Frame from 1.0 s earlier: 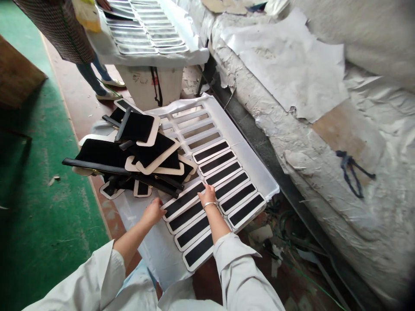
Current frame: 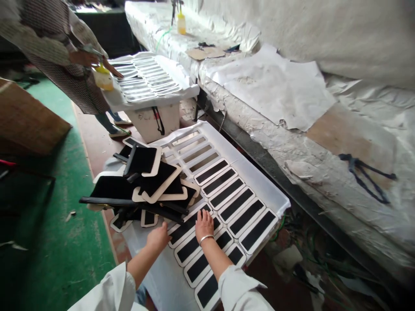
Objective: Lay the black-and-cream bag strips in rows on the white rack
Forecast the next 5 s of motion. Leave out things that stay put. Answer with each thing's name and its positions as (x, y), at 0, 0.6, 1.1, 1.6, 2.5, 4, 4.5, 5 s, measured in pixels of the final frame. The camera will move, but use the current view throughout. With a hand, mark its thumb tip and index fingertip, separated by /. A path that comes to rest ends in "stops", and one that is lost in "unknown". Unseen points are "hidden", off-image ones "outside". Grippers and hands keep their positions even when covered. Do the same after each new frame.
black-and-cream bag strip: (187, 226) (206, 225) stops
black-and-cream bag strip: (143, 162) (143, 162) (145, 162) (148, 148) (195, 161) (204, 156) stops
right hand: (197, 221)/(197, 211) (153, 175)/(163, 173) (146, 164)/(147, 165) (145, 149)/(141, 145) (198, 151)/(202, 157) (206, 158)/(205, 161) unknown

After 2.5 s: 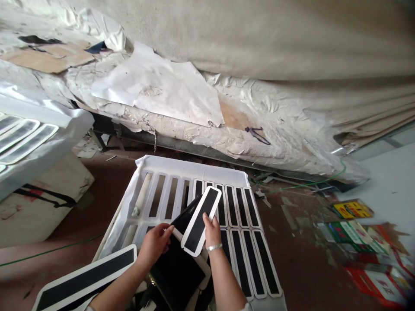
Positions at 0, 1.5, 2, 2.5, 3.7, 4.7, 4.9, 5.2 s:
black-and-cream bag strip: (201, 220) (186, 198) (187, 198) (187, 198) (182, 179) stops
black-and-cream bag strip: hidden hidden hidden hidden (180, 209) (182, 192) (180, 193) (175, 188)
left hand: (173, 226)/(170, 225) (181, 207)/(180, 210) (182, 207)/(179, 210) (182, 207)/(175, 205) (162, 228)/(174, 214) (177, 206)/(182, 198) (176, 209)/(182, 203) (165, 207)/(171, 203)
right hand: (204, 213)/(203, 211) (189, 198)/(190, 202) unknown

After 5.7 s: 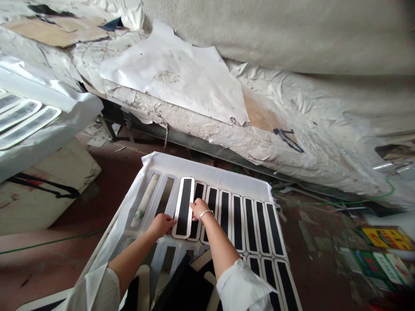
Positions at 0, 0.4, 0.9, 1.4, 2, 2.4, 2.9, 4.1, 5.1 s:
black-and-cream bag strip: (184, 207) (181, 207) (182, 209) (182, 209) (179, 208) (178, 197) stops
black-and-cream bag strip: hidden hidden hidden hidden hidden (71, 307) (104, 246) (176, 224) (168, 199)
left hand: (176, 220)/(171, 229) (171, 219)/(169, 227) (172, 219)/(169, 227) (171, 219)/(168, 226) (166, 223)/(162, 219) (72, 302)/(81, 271) outside (174, 226)/(165, 237) (168, 205)/(160, 210)
right hand: (186, 203)/(189, 206) (183, 203)/(185, 209) (187, 204)/(186, 210) (185, 204)/(186, 206) (185, 200)/(181, 193) (139, 254)/(143, 240) (114, 301)/(123, 271) (163, 264)/(163, 252) (166, 220)/(166, 217)

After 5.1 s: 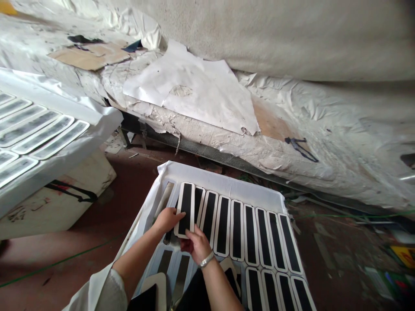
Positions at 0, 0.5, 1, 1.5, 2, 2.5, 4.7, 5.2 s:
black-and-cream bag strip: (185, 210) (185, 207) (179, 211) (178, 212) (177, 213) (177, 212) (174, 216) hidden
black-and-cream bag strip: hidden hidden hidden hidden hidden hidden (149, 303) (178, 229)
left hand: (185, 215)/(177, 220) (183, 206)/(178, 210) (174, 212)/(169, 219) (174, 214)/(167, 222) (173, 215)/(167, 220) (174, 214)/(171, 207) outside (151, 250)/(157, 231)
right hand: (185, 231)/(184, 227) (183, 221)/(185, 219) (180, 224)/(179, 229) (182, 223)/(181, 227) (182, 225)/(182, 228) (186, 209)/(185, 205) (169, 248)/(143, 279) (182, 218)/(184, 221)

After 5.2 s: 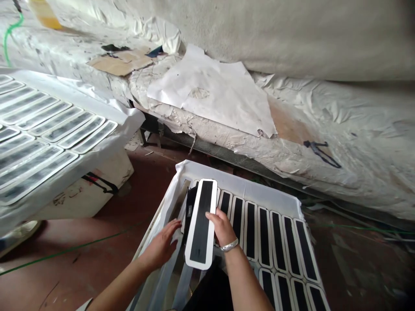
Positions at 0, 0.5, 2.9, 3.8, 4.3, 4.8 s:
black-and-cream bag strip: (202, 223) (199, 216) (179, 202) stops
left hand: (175, 240)/(179, 224) (161, 221)/(167, 213) (171, 211)/(166, 219) (161, 225)/(153, 224) (166, 244)/(167, 226) (160, 212)/(160, 212)
right hand: (206, 214)/(206, 217) (203, 206)/(203, 208) (187, 190)/(188, 183) (184, 213)/(187, 202) (198, 307)/(193, 296) (221, 305)/(217, 294)

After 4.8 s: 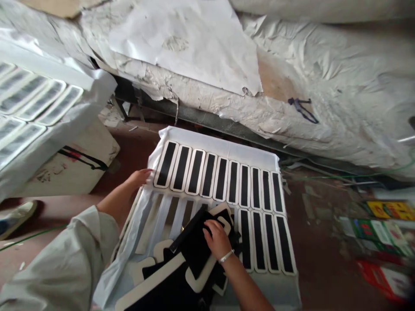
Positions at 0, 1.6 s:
left hand: (148, 173)/(149, 174) outside
right hand: (206, 229)/(203, 224) (211, 266)/(193, 271)

